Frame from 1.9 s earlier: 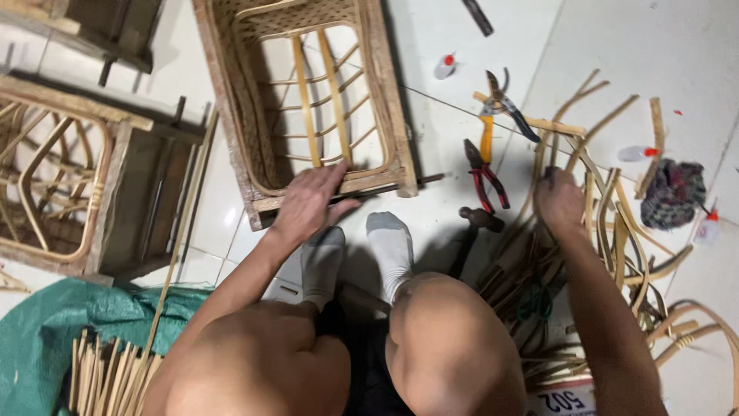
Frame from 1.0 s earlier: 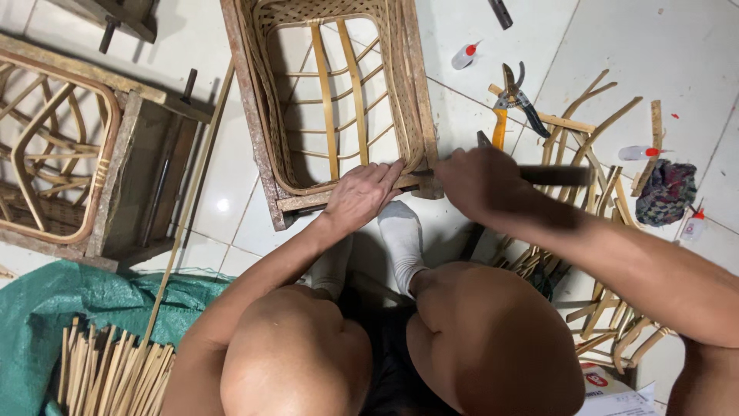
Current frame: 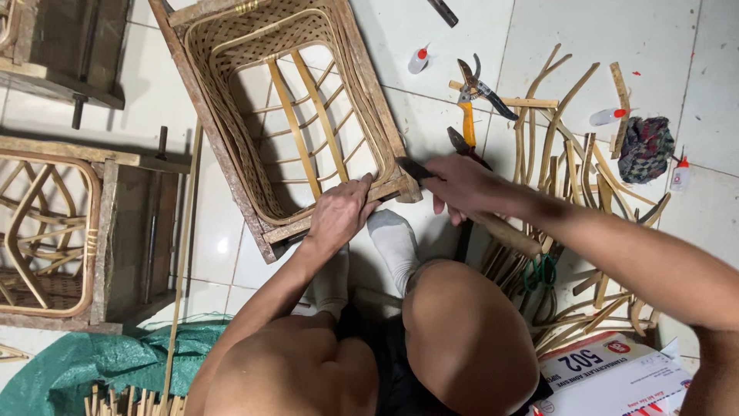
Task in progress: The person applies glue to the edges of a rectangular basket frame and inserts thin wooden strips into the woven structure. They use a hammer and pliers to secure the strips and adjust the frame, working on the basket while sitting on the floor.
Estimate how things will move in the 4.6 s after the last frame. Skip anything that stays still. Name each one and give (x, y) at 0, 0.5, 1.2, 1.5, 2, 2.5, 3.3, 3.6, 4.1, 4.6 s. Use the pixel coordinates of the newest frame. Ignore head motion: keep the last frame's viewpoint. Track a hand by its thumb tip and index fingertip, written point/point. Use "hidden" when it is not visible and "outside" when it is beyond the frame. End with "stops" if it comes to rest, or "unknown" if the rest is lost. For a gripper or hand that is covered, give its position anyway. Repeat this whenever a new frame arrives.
woven basket in wooden mold frame: (289, 116) (286, 114) (278, 118) (282, 125) (263, 130) (266, 127) (260, 119) (252, 111) (268, 119) (285, 118)
long knife with wooden handle: (468, 208) (472, 188) (461, 196) (392, 211) (290, 232) (319, 237) (222, 75) (155, 104) (158, 111) (193, 53)
left hand: (374, 204)/(367, 173) (373, 204)/(370, 171) (374, 207)/(369, 174) (228, 210)/(221, 193) (253, 214)/(226, 195) (260, 212)/(231, 195) (256, 199)/(225, 175) (256, 197)/(227, 172) (256, 187)/(222, 183) (265, 187)/(225, 177)
right hand: (426, 183)/(423, 185) (415, 168)/(431, 183) (419, 182)/(423, 192) (368, 205)/(349, 182) (296, 237)/(296, 223) (319, 250)/(300, 223) (242, 113)/(235, 99) (211, 143)/(211, 126) (175, 129)/(173, 125) outside

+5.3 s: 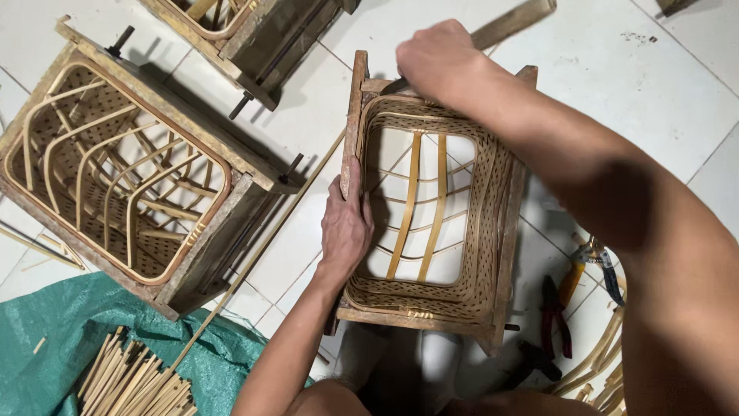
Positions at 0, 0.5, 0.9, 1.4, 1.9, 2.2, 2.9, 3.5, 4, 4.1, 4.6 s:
woven basket in wooden mold frame: (430, 208) (428, 200) (428, 202) (422, 199) (422, 201) (425, 205) (427, 206) (414, 201) (410, 203) (409, 201) (404, 193)
long knife with wooden handle: (468, 44) (428, 27) (440, 41) (407, 67) (288, 68) (339, 106) (628, 80) (636, 112) (567, 73) (577, 74) (627, 77)
left hand: (365, 198)/(352, 158) (363, 199)/(352, 155) (363, 200)/(349, 155) (359, 197)/(351, 155) (363, 195)/(320, 163) (350, 195)/(339, 178) (369, 198)/(334, 163) (497, 124)/(466, 81) (496, 122)/(457, 92) (494, 121)/(457, 92) (498, 119)/(461, 87)
right hand: (413, 71)/(420, 75) (412, 61)/(413, 58) (426, 57)/(417, 56) (395, 117)/(402, 102) (305, 116)/(308, 106) (335, 84)/(344, 87) (548, 86)/(555, 85) (578, 133)/(575, 128) (548, 71)/(553, 69) unknown

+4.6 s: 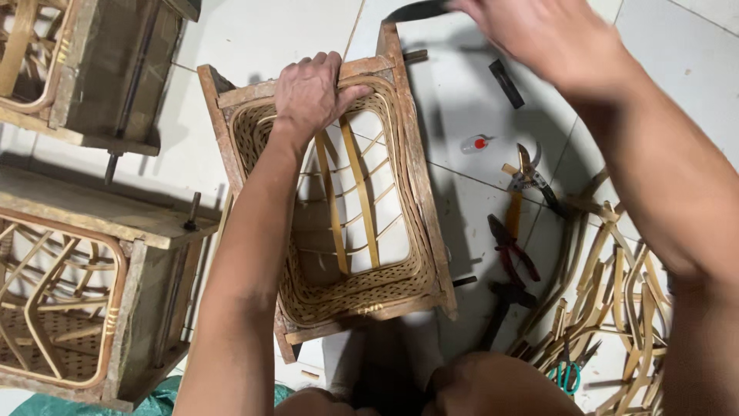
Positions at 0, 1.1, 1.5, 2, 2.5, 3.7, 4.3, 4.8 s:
woven basket in wooden mold frame: (333, 196) (327, 194) (317, 187) (332, 190) (323, 191) (338, 210) stops
long knife with wooden handle: (450, 7) (464, 180) (514, 196) (518, 325) (509, 297) (587, 304) (569, 318) (569, 318)
long thin bamboo strip: (219, 237) (219, 237) (219, 237) (219, 237) (219, 237) (188, 377) outside (399, 355)
left hand: (371, 93)/(327, 77) (444, 208)/(385, 172) (434, 206)/(387, 167) (440, 204)/(392, 165) (435, 205)/(393, 164) (211, 320)/(202, 316) outside/(286, 396) outside
right hand: (476, 30)/(479, 36) (421, 182)/(421, 185) (476, 225)/(466, 215) (493, 339)/(481, 313) (462, 313)/(473, 330) (582, 342)/(600, 325) (469, 276)/(432, 235) unknown

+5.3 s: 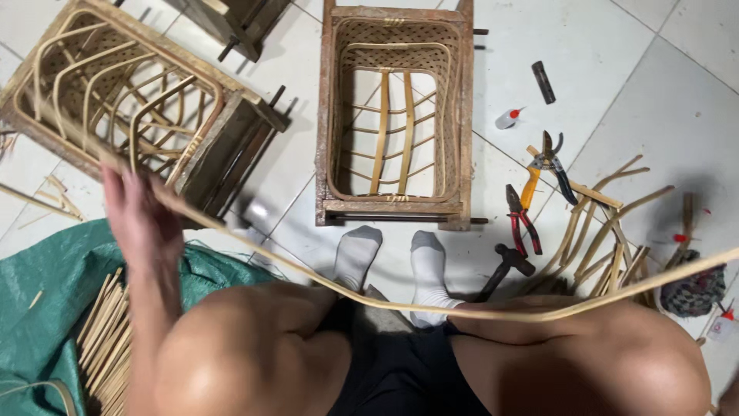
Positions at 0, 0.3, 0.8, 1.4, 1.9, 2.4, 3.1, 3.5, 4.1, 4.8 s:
woven basket in wooden mold frame: (395, 116) (395, 116) (395, 116) (395, 116) (395, 116) (382, 113) (381, 118) (378, 115) (375, 112) (389, 123)
long thin bamboo strip: (416, 307) (434, 348) (419, 358) (394, 177) (395, 176) (397, 184) (402, 197) (405, 193) (375, 190) (412, 185)
left hand: (132, 160)/(115, 141) (266, 33)/outside (345, 98)/(376, 84) (323, 55)/(286, 12) (330, 83)/(323, 45) (332, 125)/(306, 78) (368, 200)/(333, 207) (375, 200)/(344, 209) (441, 209)/(440, 207) (420, 13)/(418, 3)
right hand: outside outside/(604, 17) (489, 65)/(474, 67) (511, 56)/(528, 30) (438, 72)/(448, 43) (435, 90)/(447, 56) (437, 109)/(445, 74) (437, 107)/(443, 71) (436, 107)/(440, 73) (443, 109)/(451, 77)

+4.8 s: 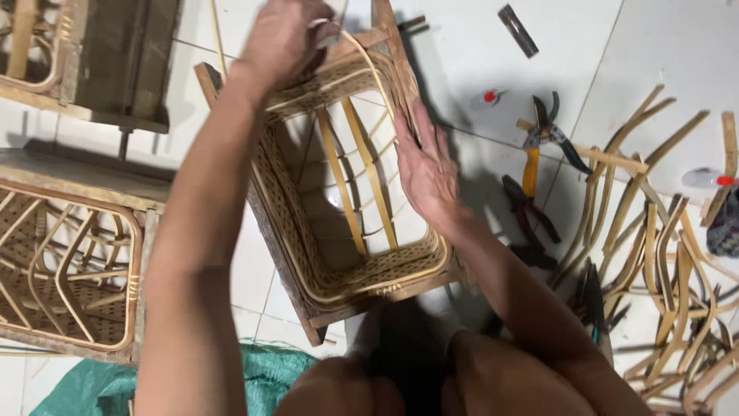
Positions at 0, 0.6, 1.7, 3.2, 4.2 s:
woven basket in wooden mold frame: (341, 179) (334, 165) (347, 172) (363, 148) (358, 158)
long thin bamboo strip: (381, 283) (373, 276) (380, 278) (390, 251) (373, 269)
left hand: (333, 25)/(326, 8) (296, 70)/(307, 64) (363, 65)/(312, 17) (246, 128)/(222, 82) (248, 150)/(213, 95)
right hand: (400, 145)/(399, 104) (400, 143)/(428, 97) (389, 68)/(406, 33) (315, 284)/(322, 272) unknown

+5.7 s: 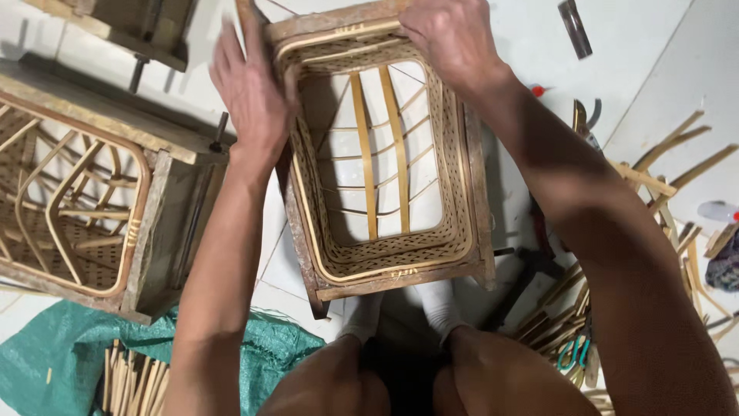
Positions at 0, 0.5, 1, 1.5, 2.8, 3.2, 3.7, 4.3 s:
woven basket in wooden mold frame: (375, 150) (381, 148) (364, 140) (382, 151) (370, 148) (370, 147) (385, 151) (375, 152)
long thin bamboo strip: (398, 269) (405, 268) (381, 256) (402, 258) (399, 264) stops
pruning shears with orange and black handles: (585, 129) (585, 129) (585, 129) (585, 129) (383, 100) (381, 98) (477, 161) (598, 141)
left hand: (292, 61)/(263, 20) (340, 49)/(352, 28) (328, 49)/(334, 38) (332, 62)/(346, 40) (345, 46)/(360, 27) (349, 49)/(361, 30) (350, 43)/(368, 25) (369, 55)/(364, 39)
right hand: (409, 24)/(413, 27) (413, 25)/(409, 24) (702, 200)/(702, 190) (557, 176)/(589, 172) (369, 127)/(379, 96) (371, 124)/(377, 112) (462, 157)/(467, 135) (580, 149)/(603, 135)

